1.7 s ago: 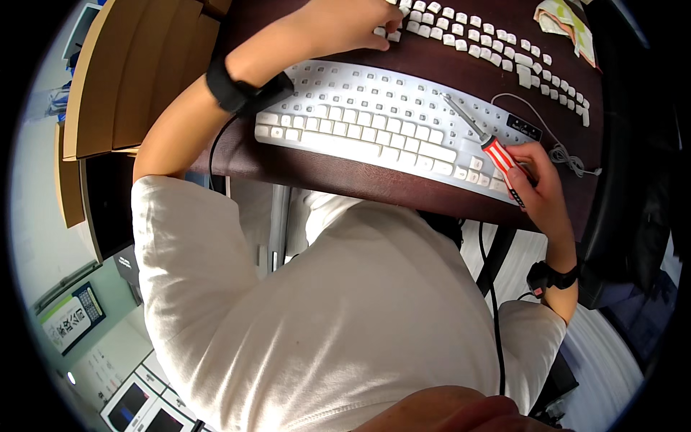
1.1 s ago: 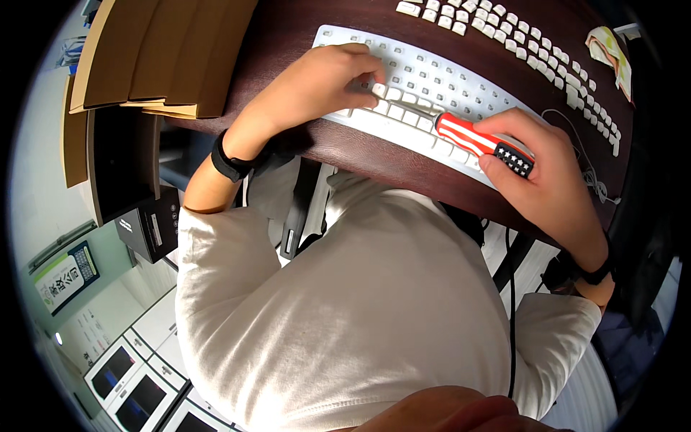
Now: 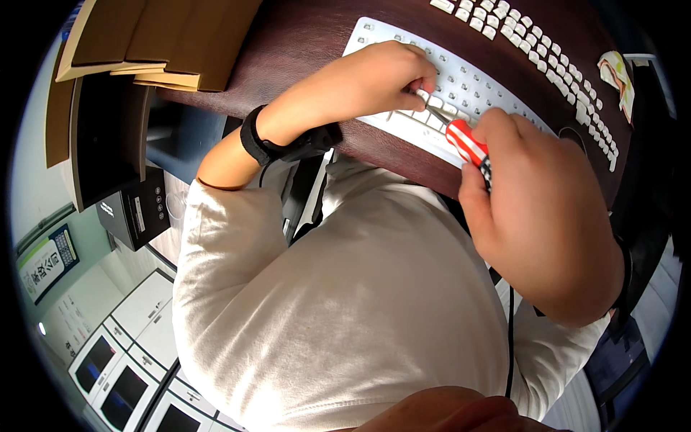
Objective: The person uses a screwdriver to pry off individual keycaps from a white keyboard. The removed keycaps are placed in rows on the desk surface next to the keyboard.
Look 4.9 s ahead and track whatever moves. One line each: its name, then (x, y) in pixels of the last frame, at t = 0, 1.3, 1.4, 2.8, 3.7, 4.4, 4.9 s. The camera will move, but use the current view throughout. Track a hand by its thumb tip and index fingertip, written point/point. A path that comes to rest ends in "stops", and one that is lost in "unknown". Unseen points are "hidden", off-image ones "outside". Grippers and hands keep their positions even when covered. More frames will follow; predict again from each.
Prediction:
screwdriver with stars-and-stripes handle: (463, 138) (502, 177) (514, 172) (535, 185) (503, 157) (505, 113) (499, 129)
white keycap: (422, 96) (446, 80) (468, 65) (501, 40) stops
left hand: (420, 103)/(426, 88) (452, 83)/(458, 66) (462, 74)/(468, 57) (445, 77)/(454, 60) (426, 117)/(435, 95) (432, 107)/(435, 93) (434, 104)/(435, 92)
right hand: (488, 167)/(492, 152) (509, 206)/(519, 190) (515, 206)/(525, 191) (539, 218)/(549, 201) (528, 192)/(528, 166) (540, 118)/(541, 98) (538, 140)/(541, 127)

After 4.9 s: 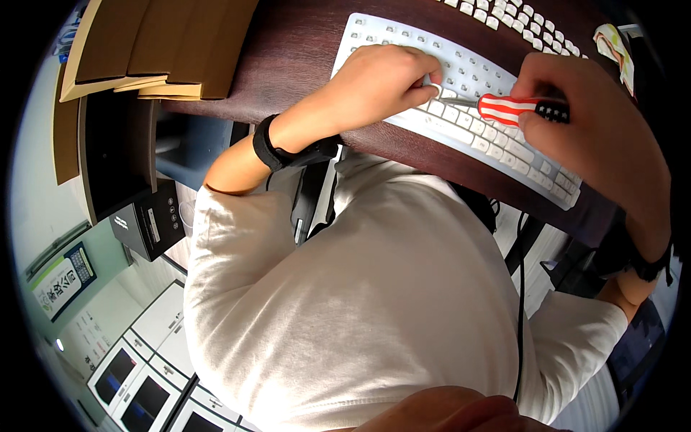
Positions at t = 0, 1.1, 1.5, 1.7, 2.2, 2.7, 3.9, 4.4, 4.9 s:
screwdriver with stars-and-stripes handle: (498, 108) (492, 113) (501, 154) (496, 158) (512, 165) (553, 168) (543, 169) (515, 153) (515, 143)
white keycap: (435, 91) (435, 90) (434, 89) (435, 89) (455, 68) hidden (504, 31) stops
left hand: (433, 92)/(433, 80) (432, 94)/(432, 80) (433, 97)/(433, 81) (430, 97)/(435, 80) (451, 74)/(448, 58) (496, 34)/(491, 24) (463, 69)/(470, 52) (432, 106)/(442, 87) (439, 107)/(450, 87)
right hand: (538, 114)/(539, 101) (531, 125)/(529, 105) (522, 185)/(526, 165) (510, 188)/(516, 168) (524, 196)/(528, 173) (557, 203)/(565, 183) (554, 201)/(560, 182) (539, 179)/(543, 163) (545, 171)/(548, 158)

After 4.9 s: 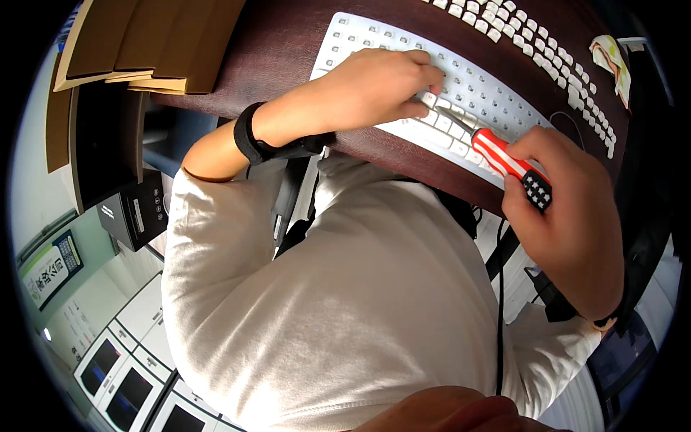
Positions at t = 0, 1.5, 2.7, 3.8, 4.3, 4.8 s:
screwdriver with stars-and-stripes handle: (491, 148) (492, 166) (521, 194) (504, 164) (498, 145) (495, 169)
white keycap: (429, 99) (428, 98) hidden (505, 42) stops
left hand: (420, 109)/(431, 89) (425, 104)/(427, 88) (496, 40)/(495, 30) (428, 116)/(437, 95) (437, 109)/(439, 93) (435, 110)/(437, 95)
right hand: (522, 179)/(526, 165) (508, 198)/(513, 179) (524, 224)/(533, 209) (525, 195)/(530, 179) (521, 160)/(527, 146) (511, 197)/(517, 185)

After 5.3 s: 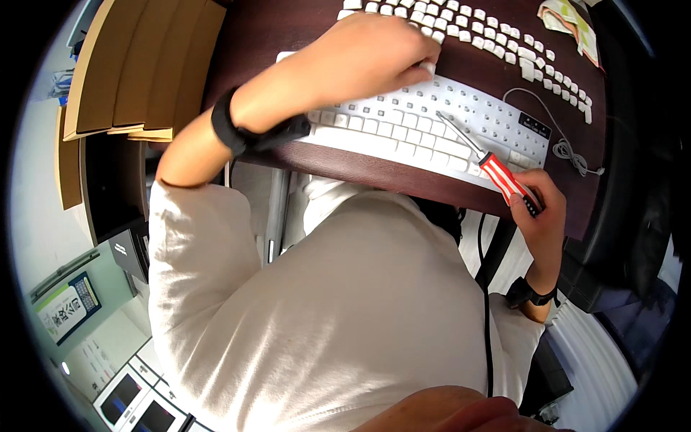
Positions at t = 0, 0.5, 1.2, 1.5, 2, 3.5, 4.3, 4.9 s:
screwdriver with stars-and-stripes handle: (493, 168) (504, 184) (499, 183) (498, 184) (475, 169) (457, 155) (463, 168) (465, 176)
white keycap: (428, 68) (437, 55) (447, 43) stops
left hand: (425, 73)/(421, 61) (449, 43)/(445, 33) (445, 44)/(446, 32) (449, 41)/(453, 29) (386, 123)/(396, 102) (392, 122)/(394, 108) (397, 126)/(399, 108) (398, 124)/(399, 110)
right hand: (512, 195)/(514, 181) (518, 209)/(522, 196) (514, 208)/(518, 195) (513, 210)/(518, 196) (501, 193)/(505, 177) (486, 174)/(492, 165) (480, 197)/(486, 176) (478, 199)/(485, 180)

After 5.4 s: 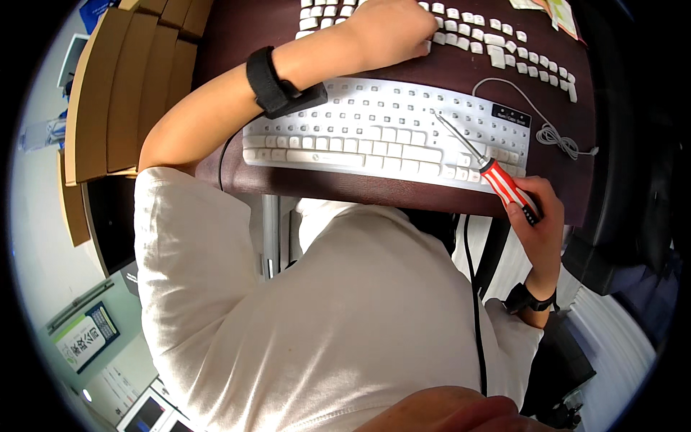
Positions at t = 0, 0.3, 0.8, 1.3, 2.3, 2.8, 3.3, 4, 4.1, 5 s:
screwdriver with stars-and-stripes handle: (496, 175) (501, 183) (493, 185) (488, 182) (423, 169) (416, 170) (395, 133) (457, 177) (455, 178) (564, 168)
white keycap: (374, 133) (374, 133) (374, 133) (374, 133) (377, 132) (377, 133) (377, 132) (381, 133) (380, 132) (438, 55)
left hand: (424, 47)/(421, 37) (423, 51)/(417, 43) (426, 50)/(419, 40) (426, 53)/(417, 38) (377, 142)/(375, 122) (378, 143)/(375, 124) (375, 140)/(372, 120) (380, 139)/(378, 125) (380, 139)/(378, 125) (435, 53)/(428, 45)
right hand: (509, 203)/(514, 183) (514, 212)/(519, 192) (506, 213)/(512, 192) (501, 209)/(506, 190) (446, 190)/(458, 181) (434, 190)/(452, 183) (422, 125)/(427, 102) (476, 199)/(477, 180) (473, 200)/(475, 179) (556, 195)/(556, 173)

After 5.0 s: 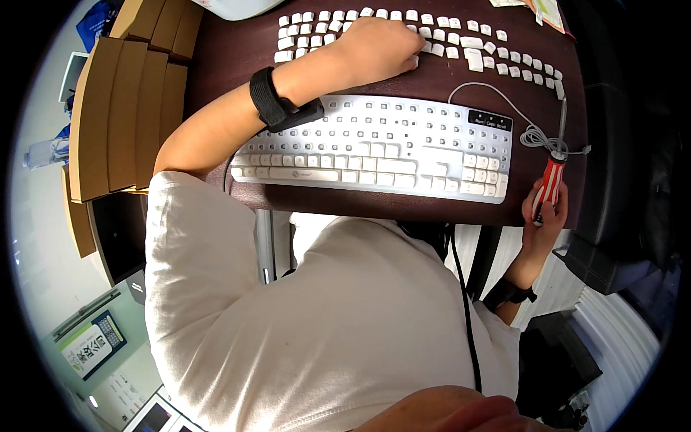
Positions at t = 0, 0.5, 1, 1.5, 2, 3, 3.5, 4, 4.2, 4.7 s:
screwdriver with stars-and-stripes handle: (554, 170) (549, 166) (553, 170) (521, 171) (442, 181) (429, 179) (447, 189) (498, 185) (501, 190) (504, 191)
left hand: (412, 61)/(405, 53) (409, 64)/(407, 50) (410, 60)/(406, 50) (365, 134)/(366, 115) (365, 161)/(364, 138) (372, 153)/(365, 137) (370, 150)/(365, 136) (431, 60)/(423, 49) (430, 55)/(421, 45) (424, 62)/(415, 49)
right hand: (545, 198)/(546, 175) (542, 198)/(544, 175) (547, 200)/(546, 177) (531, 204)/(537, 179) (482, 215)/(472, 183) (463, 207)/(454, 179) (466, 217)/(468, 193) (506, 216)/(515, 199) stops

